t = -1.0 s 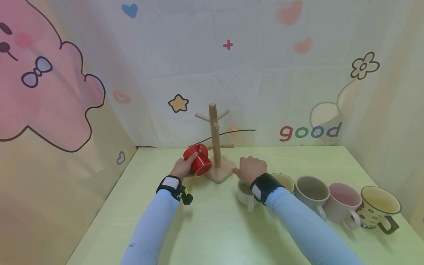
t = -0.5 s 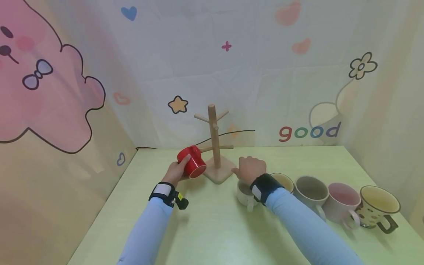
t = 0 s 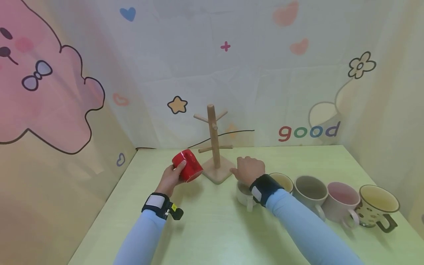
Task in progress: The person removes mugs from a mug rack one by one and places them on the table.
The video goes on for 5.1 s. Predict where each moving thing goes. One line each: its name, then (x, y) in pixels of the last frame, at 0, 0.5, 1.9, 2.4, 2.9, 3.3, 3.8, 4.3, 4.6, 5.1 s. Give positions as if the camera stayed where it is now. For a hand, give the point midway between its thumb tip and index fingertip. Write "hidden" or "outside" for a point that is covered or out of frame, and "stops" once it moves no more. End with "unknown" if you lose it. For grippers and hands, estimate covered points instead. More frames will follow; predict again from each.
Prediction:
red mug with white interior: (187, 166) (193, 169) (213, 171) (215, 171) (213, 173) (213, 173) (215, 175) (219, 182) stops
left hand: (188, 160) (194, 163) (215, 166) (216, 167) (215, 168) (210, 166) (196, 163) unknown
right hand: (238, 166) (232, 168) (221, 174) (222, 172) (220, 173) (218, 175) (217, 185) (220, 192) stops

